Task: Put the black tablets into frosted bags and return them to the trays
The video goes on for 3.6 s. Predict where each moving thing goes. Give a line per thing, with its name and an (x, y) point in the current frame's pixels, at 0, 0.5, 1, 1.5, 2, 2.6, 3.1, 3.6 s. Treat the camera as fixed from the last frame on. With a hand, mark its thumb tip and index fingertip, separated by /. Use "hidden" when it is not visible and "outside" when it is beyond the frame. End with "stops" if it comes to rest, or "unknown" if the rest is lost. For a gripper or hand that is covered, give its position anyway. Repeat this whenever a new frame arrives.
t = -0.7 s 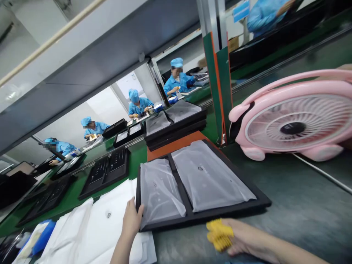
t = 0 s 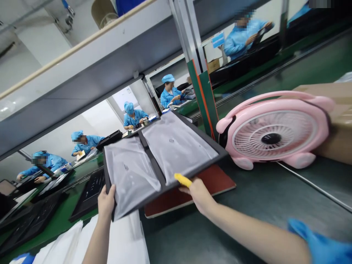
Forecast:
black two-slot tray: (157, 165) (163, 130) stops
tablet in frosted bag: (129, 175) (151, 133) stops
tablet in frosted bag: (177, 147) (172, 121) stops
black two-slot tray: (91, 194) (91, 194) (105, 180) (112, 183) (145, 214) (197, 195) stops
black tablet: (109, 177) (109, 177) (117, 168) (123, 169) (147, 183) (184, 170) stops
black tablet: (95, 185) (95, 185) (99, 178) (107, 177) (121, 188) (149, 181) stops
frosted plastic bag: hidden hidden hidden hidden hidden (105, 259) (105, 259) (102, 249)
left hand: (113, 184)/(112, 183) (137, 141)/(138, 140) (134, 173)/(130, 173) (126, 189)/(125, 186) (111, 212)/(109, 209) (114, 238)/(110, 234) (126, 233)/(125, 233) (121, 226)/(123, 230)

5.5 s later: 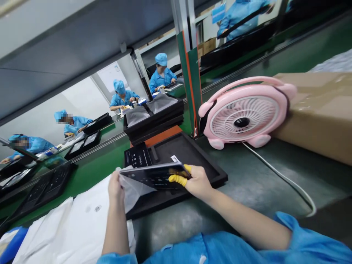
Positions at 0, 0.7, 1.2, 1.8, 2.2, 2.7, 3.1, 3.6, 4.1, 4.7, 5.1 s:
black tablet: (157, 177) (153, 178) (155, 163) (162, 157) (184, 160) (188, 163) stops
black tablet: (138, 157) (138, 157) (138, 157) (138, 157) (138, 157) (138, 157) (139, 168) (130, 164) (139, 141) (164, 152) (152, 173)
frosted plastic bag: (132, 191) (142, 179) (153, 165) (162, 154) (184, 158) (188, 163) stops
frosted plastic bag: hidden hidden hidden hidden (92, 220) (92, 220) (95, 218) (94, 219) (109, 199) (133, 195) (128, 193)
left hand: (119, 166)/(119, 174) (169, 160)/(163, 169) (143, 156)/(138, 156) (146, 154)/(144, 155) (168, 156)/(168, 156) (118, 195)/(118, 194) (115, 200)/(118, 201) (106, 200)/(108, 203) (105, 187)/(107, 193) (140, 181)/(141, 184) (116, 173)/(117, 181)
right hand: (170, 179)/(172, 175) (165, 170)/(168, 169) (170, 151)/(169, 149) (169, 112)/(161, 101) (144, 106)/(143, 106) (142, 144)/(143, 141) (132, 151)/(135, 149) (121, 149)/(126, 144) (143, 130)/(149, 129) (172, 150)/(174, 149) (164, 176)/(165, 177)

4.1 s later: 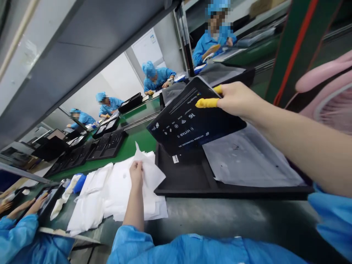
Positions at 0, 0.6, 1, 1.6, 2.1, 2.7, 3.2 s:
black tablet: (195, 117) (233, 134) (209, 158) (189, 162) (177, 158) (175, 147) (178, 160)
frosted plastic bag: (146, 172) (169, 175) (167, 173) (160, 155) (171, 157) (174, 145) (178, 160)
left hand: (141, 161)/(142, 166) (176, 163)/(175, 166) (154, 151)/(154, 158) (180, 153)/(174, 162) (177, 144)/(174, 135) (155, 141)/(154, 141) (152, 163)/(149, 162)
right hand: (195, 105)/(202, 105) (237, 134)/(237, 134) (220, 166)/(218, 167) (197, 158)/(197, 156) (184, 152)/(183, 151) (204, 101)/(204, 84) (276, 211)/(260, 204)

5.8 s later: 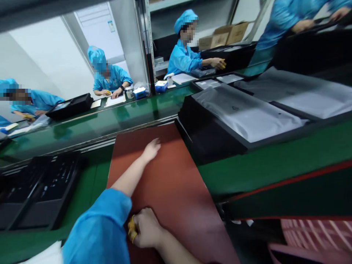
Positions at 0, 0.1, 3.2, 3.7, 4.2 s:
black tablet: hidden hidden (336, 106) (324, 105) hidden
frosted plastic bag: hidden hidden (336, 106) (324, 105) hidden
left hand: (160, 146)/(160, 139) (133, 161)/(134, 156) outside/(336, 162) (336, 163)/(314, 156) unknown

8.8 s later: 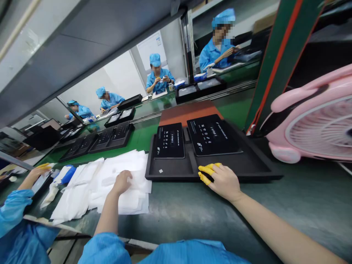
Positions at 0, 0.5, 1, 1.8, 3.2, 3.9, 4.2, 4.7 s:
black tablet: (213, 136) (213, 136) (213, 136) (213, 136) (211, 138) (237, 135) (286, 155) (204, 209)
frosted plastic bag: (122, 180) (124, 180) (152, 199) (145, 213) (166, 212) (162, 214) (162, 221) (154, 212)
left hand: (127, 185)/(132, 179) (128, 189)/(132, 188) (168, 208)/(172, 216) (160, 213)/(158, 211) (199, 211)/(192, 207) (191, 200)/(193, 205) (179, 196)/(179, 206) (151, 181)/(151, 191)
right hand: (201, 172)/(199, 169) (202, 174)/(200, 172) (189, 202)/(184, 199) (178, 245)/(175, 233) (193, 123)/(196, 118) (238, 93)/(251, 108) outside/(346, 168) (236, 218)/(238, 219)

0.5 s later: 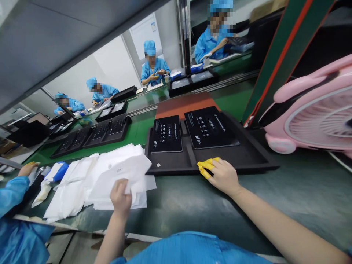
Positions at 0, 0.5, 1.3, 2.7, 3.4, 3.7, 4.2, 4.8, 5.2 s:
black tablet: (210, 128) (210, 128) (210, 128) (209, 131) (238, 127) (288, 147) (204, 202) (171, 177) (178, 182)
frosted plastic bag: (121, 176) (151, 194) (144, 207) (164, 205) (160, 207) (160, 214) (153, 207) (172, 179) (175, 180)
left hand: (126, 185)/(130, 183) (168, 203)/(171, 209) (159, 207)/(157, 204) (197, 203)/(190, 199) (189, 193)/(191, 197) (178, 190)/(177, 200) (150, 177)/(150, 186) (229, 187)/(226, 194) (169, 164)/(165, 160)
right hand: (201, 167)/(198, 165) (189, 196)/(184, 193) (177, 237)/(174, 225) (192, 116)/(194, 110) (248, 80)/(259, 98) outside (241, 213)/(241, 213) (205, 180)/(202, 184) (202, 170)/(198, 171)

